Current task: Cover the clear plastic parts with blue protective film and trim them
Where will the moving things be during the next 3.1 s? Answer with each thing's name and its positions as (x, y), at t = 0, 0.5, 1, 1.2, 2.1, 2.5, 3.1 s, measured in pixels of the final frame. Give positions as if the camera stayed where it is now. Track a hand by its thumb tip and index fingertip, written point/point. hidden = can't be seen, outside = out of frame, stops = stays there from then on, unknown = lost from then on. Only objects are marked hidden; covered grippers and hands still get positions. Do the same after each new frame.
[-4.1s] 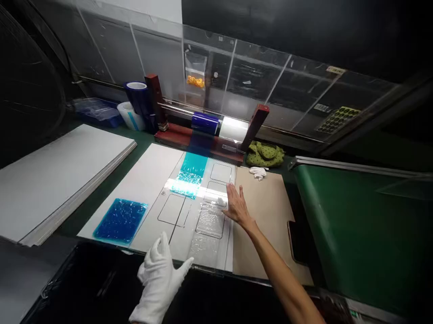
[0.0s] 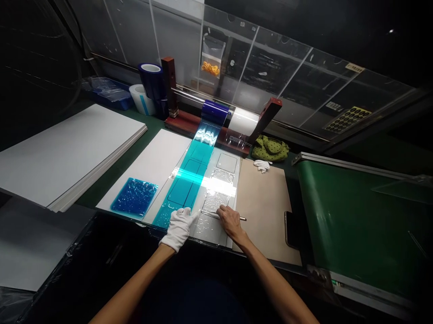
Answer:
metal utility knife: (225, 215) (250, 207) (223, 184) (228, 187) (240, 250) (230, 251) (235, 241)
clear square plastic part: (208, 229) (208, 229) (208, 229) (208, 229) (208, 229) (210, 229) (171, 179)
right hand: (222, 213)/(219, 217) (241, 203)/(239, 206) (218, 184)/(215, 188) (225, 186)/(221, 191) (237, 248)/(234, 246) (228, 252)/(225, 253) (235, 243)/(232, 243)

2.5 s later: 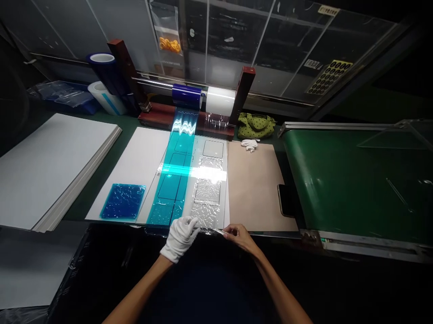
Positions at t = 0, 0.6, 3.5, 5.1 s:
metal utility knife: (227, 232) (229, 223) (204, 199) (205, 209)
clear square plastic part: (205, 217) (151, 177) (161, 211) hidden
left hand: (196, 226)/(196, 221) (170, 182)/(168, 181) (147, 159)/(143, 154) unknown
right hand: (224, 234)/(222, 235) (228, 224)/(227, 225) (204, 201)/(201, 195) (208, 213)/(200, 207)

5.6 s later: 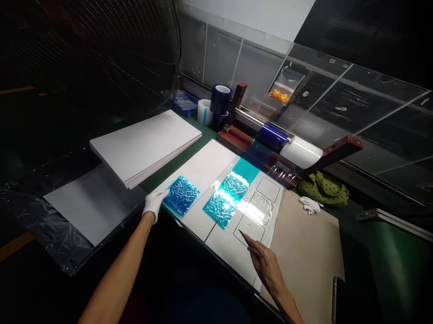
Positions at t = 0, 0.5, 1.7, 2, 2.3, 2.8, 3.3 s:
metal utility knife: (248, 240) (235, 202) (239, 233) (234, 231) (241, 233) (254, 236) (266, 238)
clear square plastic part: (220, 209) (220, 209) (220, 209) (220, 208) (215, 206) (181, 193) (180, 196)
left hand: (170, 189)/(167, 189) (219, 199)/(217, 192) (210, 214)/(210, 218) (212, 218)/(214, 219) (209, 209)/(208, 211) (176, 199)/(173, 201) (171, 203)/(165, 208)
right hand: (253, 248)/(244, 235) (238, 202)/(229, 195) (242, 235)/(235, 226) (235, 234)/(230, 224) (243, 237)/(239, 226) (257, 240)/(253, 236) (269, 241)/(266, 240)

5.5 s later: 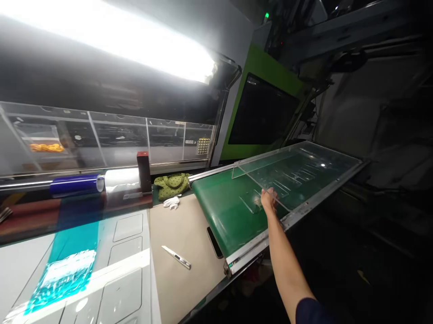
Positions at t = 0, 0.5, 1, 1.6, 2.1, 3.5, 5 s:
clear square plastic part: (252, 202) (224, 227) hidden hidden hidden hidden hidden
clear square plastic part: (279, 188) (252, 196) hidden hidden hidden hidden hidden
small clear plastic sprue: (264, 194) (234, 203) hidden hidden hidden hidden hidden
right hand: (264, 190)/(266, 192) (235, 197)/(233, 200) unknown

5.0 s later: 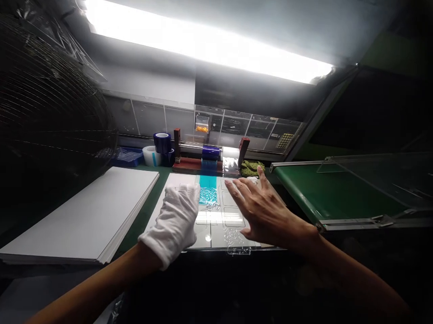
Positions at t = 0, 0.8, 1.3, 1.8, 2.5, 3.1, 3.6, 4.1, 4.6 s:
metal utility knife: (262, 214) (262, 214) (262, 214) (258, 210) (249, 266) (250, 279) (266, 250) (276, 224) (276, 224)
clear square plastic part: (200, 216) (223, 220) (215, 227) (221, 241) (237, 281) (240, 287) (231, 259) (224, 245) (233, 237)
clear square plastic part: (247, 212) (273, 211) (251, 193) stops
small clear plastic sprue: hidden (257, 199) (244, 186) (245, 189) hidden hidden hidden hidden hidden
left hand: (185, 223)/(191, 193) (226, 226)/(234, 195) (236, 214)/(232, 214) unknown
right hand: (242, 228)/(227, 181) (279, 227)/(267, 190) (251, 201)/(252, 185) (259, 208)/(256, 208) outside/(245, 272) outside/(240, 286) (255, 258)/(261, 244) (259, 224)/(259, 209) (242, 244)/(239, 209)

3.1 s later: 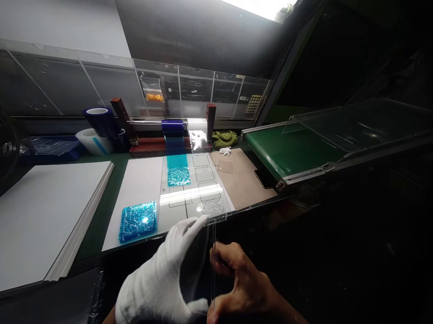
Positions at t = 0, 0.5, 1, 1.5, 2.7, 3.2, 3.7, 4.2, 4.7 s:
metal utility knife: (216, 255) (235, 218) (247, 189) stops
clear square plastic part: (208, 263) (202, 237) (198, 222) (207, 212) (208, 193) stops
clear square plastic part: (225, 167) (225, 167) (225, 167) (225, 167) (222, 164) (225, 166) (217, 230) (194, 238) (210, 241)
small clear plastic sprue: hidden hidden hidden hidden (215, 162) (218, 166) (229, 210) (213, 226) (219, 228)
left hand: (210, 304)/(207, 218) (206, 245)/(192, 199) (181, 211)/(215, 214) (192, 199)/(221, 197) (199, 215)/(218, 213) (229, 213)/(205, 195) (218, 232)/(212, 195) (205, 250)/(202, 218) (217, 249)/(209, 212)
right hand: outside/(204, 267) (223, 231)/(230, 215) (230, 194)/(230, 180) (214, 217)/(208, 186) (218, 165)/(220, 159) (224, 165)/(221, 169) (238, 197)/(228, 203) (212, 225)/(214, 233) (222, 216)/(218, 229)

